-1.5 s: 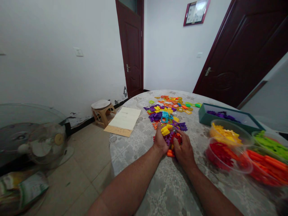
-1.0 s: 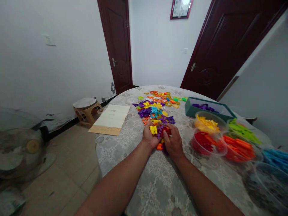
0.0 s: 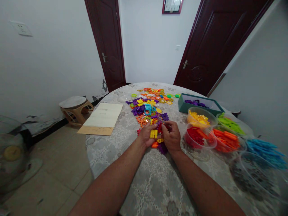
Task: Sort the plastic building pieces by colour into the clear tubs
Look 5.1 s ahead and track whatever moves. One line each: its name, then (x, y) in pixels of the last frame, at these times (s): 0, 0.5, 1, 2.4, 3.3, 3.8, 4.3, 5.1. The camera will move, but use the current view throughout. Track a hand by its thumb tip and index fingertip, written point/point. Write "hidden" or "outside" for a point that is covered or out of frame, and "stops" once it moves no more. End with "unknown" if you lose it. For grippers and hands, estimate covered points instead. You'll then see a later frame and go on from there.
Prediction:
orange square frame piece: hidden hidden hidden hidden (172, 126) (193, 122) (236, 132) hidden
left hand: (158, 126)/(156, 122) (158, 124)/(155, 121) (157, 124)/(154, 120) (164, 128)/(161, 123) (164, 128)/(163, 126) (162, 126)/(161, 125) (163, 127)/(161, 125) (165, 129)/(163, 127)
right hand: (164, 126)/(165, 123) (168, 124)/(168, 124) (168, 123)/(168, 122) (231, 139)/(225, 134) (178, 125)/(175, 123) (198, 122)/(199, 119) (246, 133)/(242, 128) (188, 131)/(184, 126)

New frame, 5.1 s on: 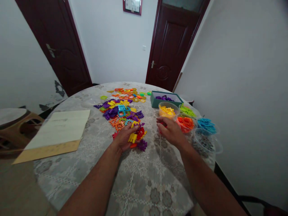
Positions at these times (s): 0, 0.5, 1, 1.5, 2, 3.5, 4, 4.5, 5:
yellow ridged block: (133, 138) (131, 138) (132, 137) hidden hidden (128, 132) (135, 139) (151, 130) (166, 92)
bunch of red, purple and yellow pieces: (139, 132) (139, 134) (138, 133) (133, 134) (135, 135) hidden hidden hidden hidden
light purple frame piece: hidden (144, 123) (158, 127) hidden hidden hidden hidden hidden hidden
yellow ridged block: (135, 124) (135, 125) (136, 124) (136, 124) (143, 123) hidden hidden hidden hidden
left hand: (140, 127)/(138, 126) (140, 127)/(139, 126) (138, 126)/(138, 126) (138, 125)/(137, 127) (140, 126)/(141, 129) (127, 121)/(132, 122) (131, 120)/(137, 121) (139, 143)/(138, 137) (135, 127)/(135, 129)
right hand: (159, 124)/(156, 120) (149, 123)/(148, 124) (165, 123)/(163, 124) (158, 109)/(155, 107) (147, 123)/(143, 118) (151, 128)/(147, 122) (142, 135)/(138, 128) (155, 128)/(151, 125) (169, 96)/(169, 90)

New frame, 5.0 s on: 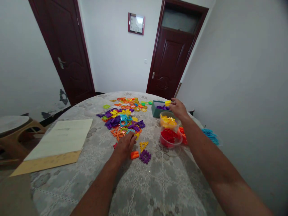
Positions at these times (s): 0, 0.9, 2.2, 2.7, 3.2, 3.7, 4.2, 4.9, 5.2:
small yellow piece: (137, 136) (151, 134) hidden hidden hidden hidden hidden hidden hidden
purple square gear piece: (145, 157) (145, 157) (145, 157) (145, 157) (147, 160) (139, 153) (131, 146) stops
yellow triangle piece: (143, 146) (143, 146) (143, 146) (143, 147) (139, 144) (135, 142) (131, 140) stops
left hand: (137, 138)/(138, 139) (140, 142)/(140, 139) (139, 145)/(140, 147) (144, 152)/(145, 141) (151, 167)/(153, 150) (142, 149)/(140, 146) (133, 144)/(123, 132) (129, 150)/(123, 136) (131, 151)/(120, 134)
right hand: (171, 106)/(170, 101) (152, 133)/(149, 132) unknown

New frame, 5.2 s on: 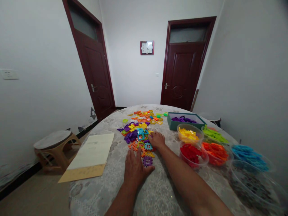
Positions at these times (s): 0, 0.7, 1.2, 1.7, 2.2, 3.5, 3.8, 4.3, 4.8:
bunch of orange, purple and blue pieces: hidden (149, 155) (154, 158) (158, 153) (157, 150) (157, 150) (155, 150) (153, 147) (156, 156)
left hand: (150, 167)/(139, 148) (151, 166)/(147, 149) (154, 169)/(153, 149) (154, 156)/(155, 149) (160, 155)/(155, 141) (157, 149)/(157, 146) (154, 145)/(153, 141) (157, 143)/(155, 143) (153, 141)/(149, 141)
right hand: (149, 136)/(151, 133) (154, 150)/(151, 146) (158, 154)/(155, 149) (161, 150)/(158, 144) (163, 147)/(160, 143) (164, 145)/(160, 143) (161, 147)/(157, 143) (160, 148)/(157, 141) (165, 145)/(164, 140)

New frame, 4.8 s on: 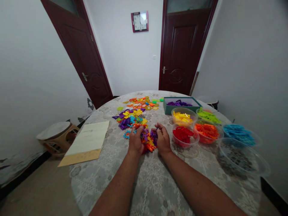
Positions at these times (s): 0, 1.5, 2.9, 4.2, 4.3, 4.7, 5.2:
bunch of orange, purple and blue pieces: (148, 139) (147, 140) (149, 141) (154, 143) (153, 142) (150, 141) (150, 141)
dark purple piece: (154, 134) (163, 133) hidden hidden hidden hidden hidden
orange triangle piece: hidden hidden hidden (162, 126) (168, 126) (211, 124) hidden
yellow square frame piece: hidden hidden hidden (159, 138) (157, 136) (152, 132) (152, 132)
left hand: (144, 126)/(141, 127) (144, 129)/(144, 130) (149, 131)/(147, 131) (158, 137)/(156, 133) (156, 136)/(155, 132) (150, 134)/(150, 129) (150, 133)/(150, 129)
right hand: (158, 130)/(157, 125) (162, 131)/(160, 127) (178, 129)/(176, 130) (169, 129)/(167, 130) (174, 128)/(172, 129) (218, 126)/(214, 124) (211, 127)/(207, 127)

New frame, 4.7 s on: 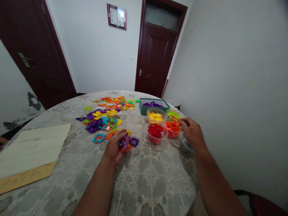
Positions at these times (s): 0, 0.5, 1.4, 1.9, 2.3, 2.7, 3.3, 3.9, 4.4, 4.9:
yellow square frame piece: (128, 133) (128, 133) (134, 139) (138, 134) (143, 131) (154, 125) (171, 119) hidden hidden hidden
light purple frame piece: hidden hidden hidden hidden hidden hidden hidden (125, 143) (126, 140) (139, 137)
left hand: (126, 135)/(125, 130) (126, 135)/(126, 130) (133, 138)/(133, 134) (132, 139)/(130, 135) (127, 137)/(126, 133) (127, 136)/(125, 132) (126, 136)/(125, 131) stops
right hand: (180, 123)/(178, 121) (176, 124)/(174, 124) (138, 138)/(135, 137) (144, 135)/(143, 135) (148, 136)/(145, 135) (159, 129)/(156, 127) (175, 121)/(172, 119) (163, 114)/(160, 110) (130, 145)/(127, 139) (145, 134)/(142, 134)

